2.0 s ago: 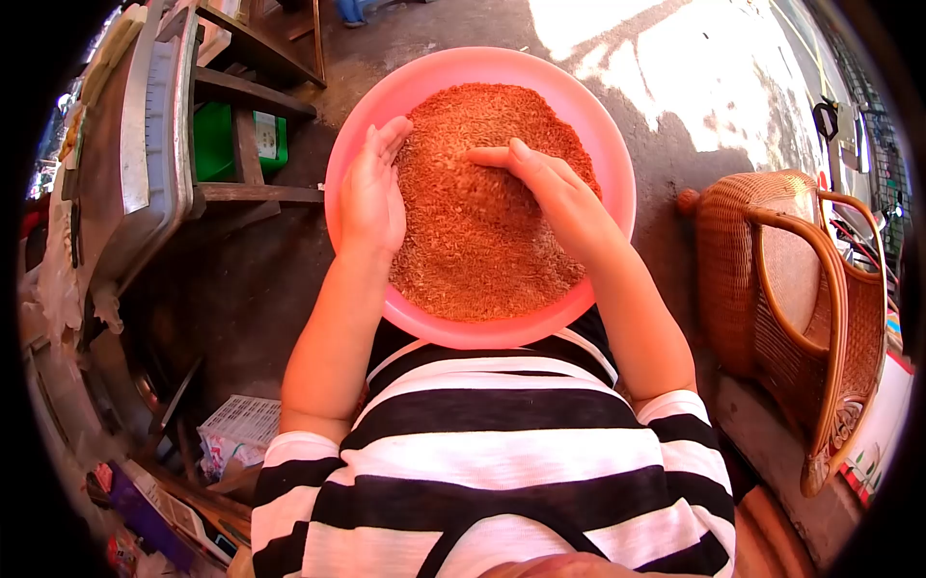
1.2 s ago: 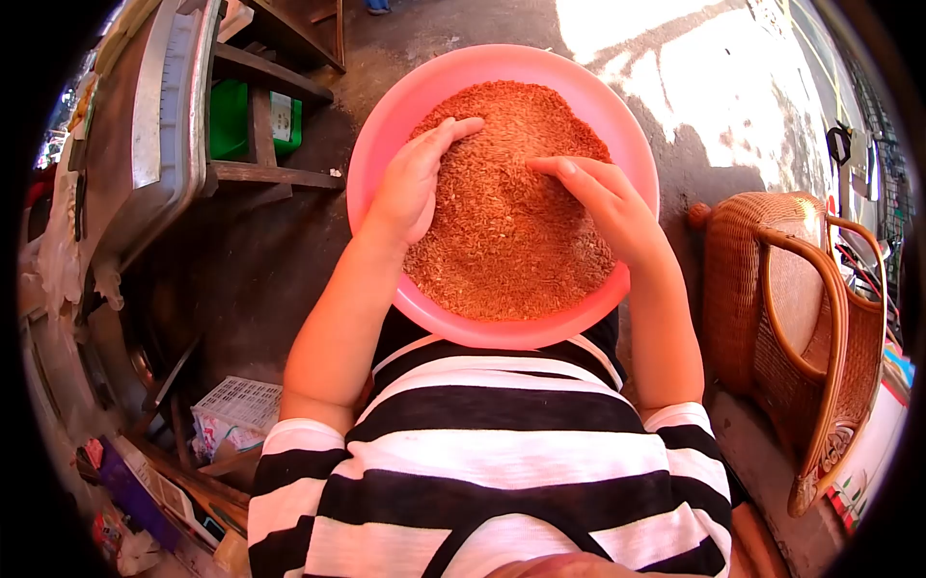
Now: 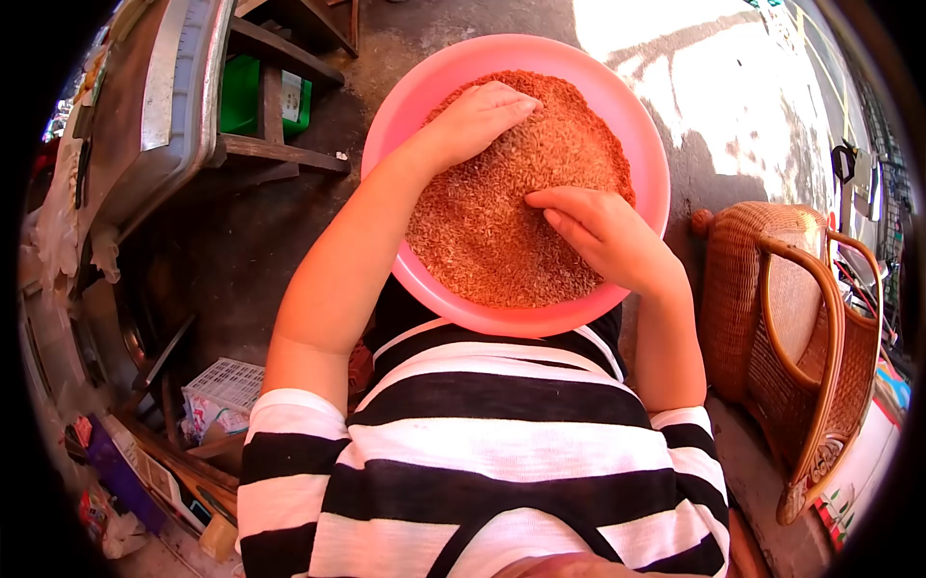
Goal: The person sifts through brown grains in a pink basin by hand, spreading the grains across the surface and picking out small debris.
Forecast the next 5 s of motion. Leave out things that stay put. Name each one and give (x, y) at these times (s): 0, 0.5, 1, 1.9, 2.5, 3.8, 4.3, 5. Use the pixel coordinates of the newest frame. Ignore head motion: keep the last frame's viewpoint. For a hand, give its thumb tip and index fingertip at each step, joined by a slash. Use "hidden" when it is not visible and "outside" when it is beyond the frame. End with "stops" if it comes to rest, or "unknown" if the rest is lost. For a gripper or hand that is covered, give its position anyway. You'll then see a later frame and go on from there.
left hand: (526, 107)/(538, 107) (515, 103)/(532, 111) (517, 102)/(533, 110) (516, 98)/(537, 104) (513, 86)/(537, 103) (520, 98)/(527, 106) (502, 88)/(513, 88) (491, 72)/(513, 80)
right hand: (551, 217)/(538, 204) (515, 327)/(496, 299) (507, 230)/(486, 203) (526, 284)/(526, 264) (604, 192)/(571, 170) (657, 176)/(616, 162) (560, 233)/(553, 220) (562, 235)/(551, 223)

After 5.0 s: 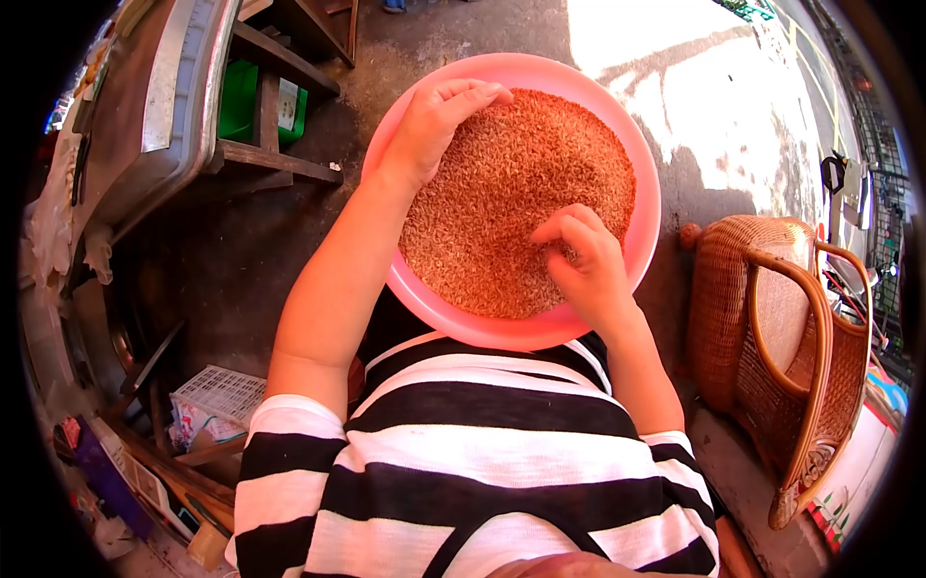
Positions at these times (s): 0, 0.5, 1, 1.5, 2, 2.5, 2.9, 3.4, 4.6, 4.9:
left hand: (488, 90)/(509, 98) (475, 76)/(495, 100) (475, 78)/(494, 102) (484, 85)/(498, 113) (521, 180)/(538, 143) (623, 406)/(638, 373) (640, 352)/(629, 322) (436, 147)/(454, 143) (448, 179)/(446, 139) (457, 175)/(453, 140)
right hand: (553, 251)/(543, 239) (538, 253)/(533, 227) (535, 337)/(540, 324) (472, 290)/(475, 265) (563, 244)/(548, 230) (529, 253)/(517, 236) (538, 270)/(530, 263) (428, 323)/(429, 278) (585, 257)/(581, 237) (506, 278)/(503, 268)

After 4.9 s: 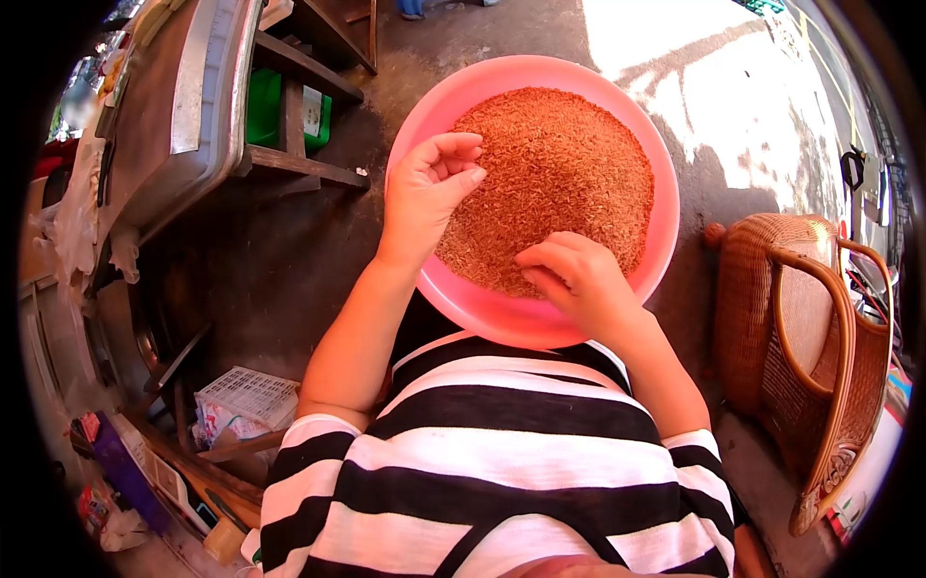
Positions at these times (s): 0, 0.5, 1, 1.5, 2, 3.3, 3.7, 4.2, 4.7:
left hand: (483, 174)/(478, 141) (423, 134)/(453, 124) (418, 129)/(453, 125) (419, 132)/(453, 128) (425, 136)/(456, 132) (421, 135)/(455, 132) (424, 134)/(456, 131) (431, 135)/(463, 133) (439, 136)/(469, 135)
right hand: (533, 275)/(529, 265) (609, 201)/(607, 177) (499, 285)/(487, 269) (631, 219)/(628, 205) (566, 253)/(556, 224) (593, 229)/(595, 207) (576, 228)/(593, 178) (555, 263)/(546, 221) (547, 208)/(556, 158)

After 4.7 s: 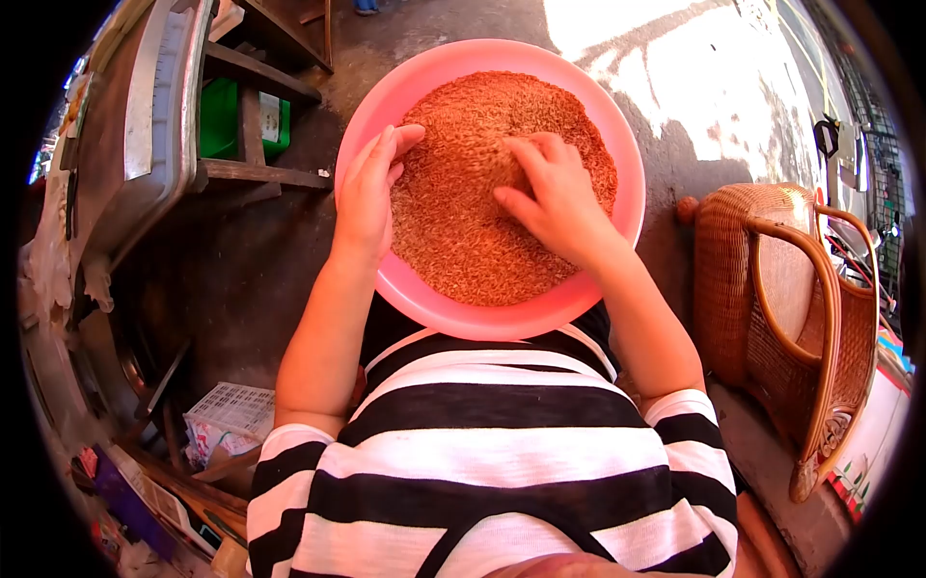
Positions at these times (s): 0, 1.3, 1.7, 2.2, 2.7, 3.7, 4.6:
left hand: (383, 131)/(416, 126) (393, 131)/(425, 128) (396, 130)/(428, 131) stops
right hand: (502, 194)/(507, 142) (535, 92)/(533, 79) (478, 224)/(475, 181) (542, 134)/(556, 105) (488, 239)/(484, 189) (540, 162)/(531, 128) (556, 194)/(528, 174)

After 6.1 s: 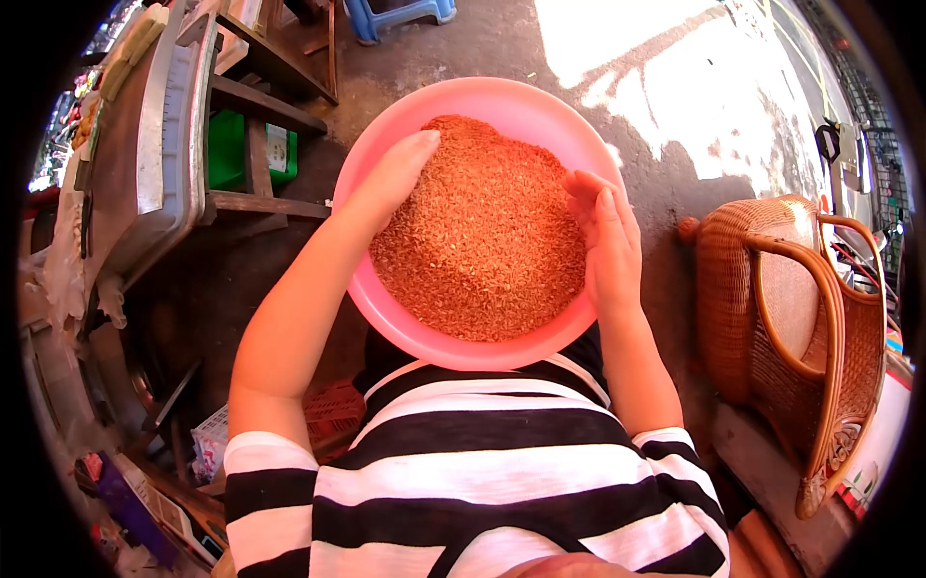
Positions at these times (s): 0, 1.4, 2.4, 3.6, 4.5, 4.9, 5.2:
left hand: (434, 134)/(442, 134) (423, 217)/(405, 191) (401, 206)/(395, 181) (384, 198)/(387, 176) (387, 195)/(405, 177) stops
right hand: (606, 191)/(578, 178) (525, 174)/(517, 164) (487, 159)/(486, 151) (473, 139)/(465, 129) (478, 136)/(478, 131) (472, 138)/(477, 134) (472, 126)/(475, 136)

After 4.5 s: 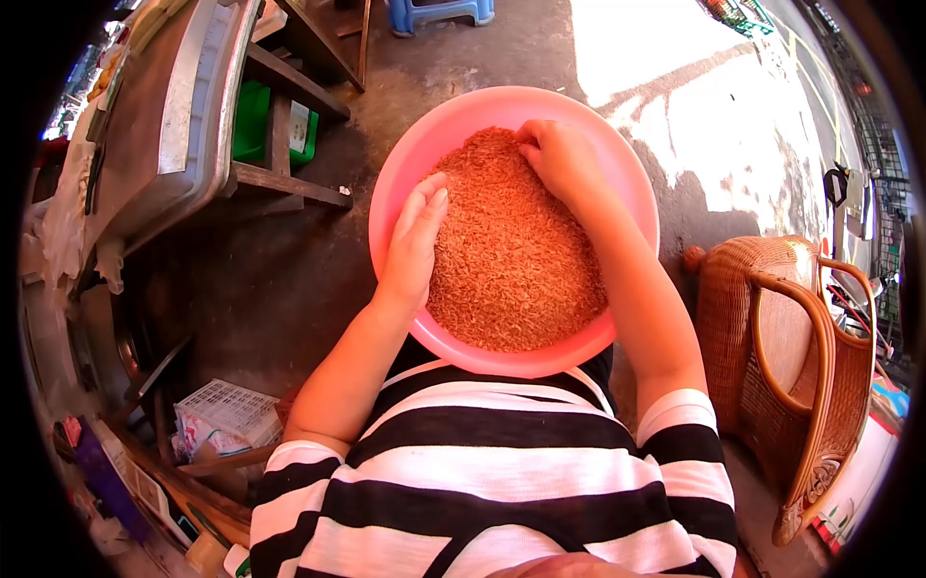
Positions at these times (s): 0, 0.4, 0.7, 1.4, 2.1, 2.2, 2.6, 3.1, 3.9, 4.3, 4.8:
left hand: (436, 193)/(451, 177) (440, 190)/(451, 176) (434, 192)/(451, 177) (437, 189)/(450, 176) (448, 188)/(464, 179) (459, 200)/(477, 188) (532, 280)/(539, 244) (449, 215)/(441, 180) (455, 177)/(443, 163) (459, 200)/(456, 170) (336, 330)/(331, 316)
right hand: (524, 147)/(523, 141) (516, 147)/(521, 144) (528, 138)/(528, 147) (621, 90)/(630, 99) (481, 163)/(475, 178) (494, 183)/(491, 198) (561, 272)/(554, 255) (595, 240)/(604, 239) (609, 222)/(607, 219) (613, 221)/(609, 212) (630, 208)/(623, 196)

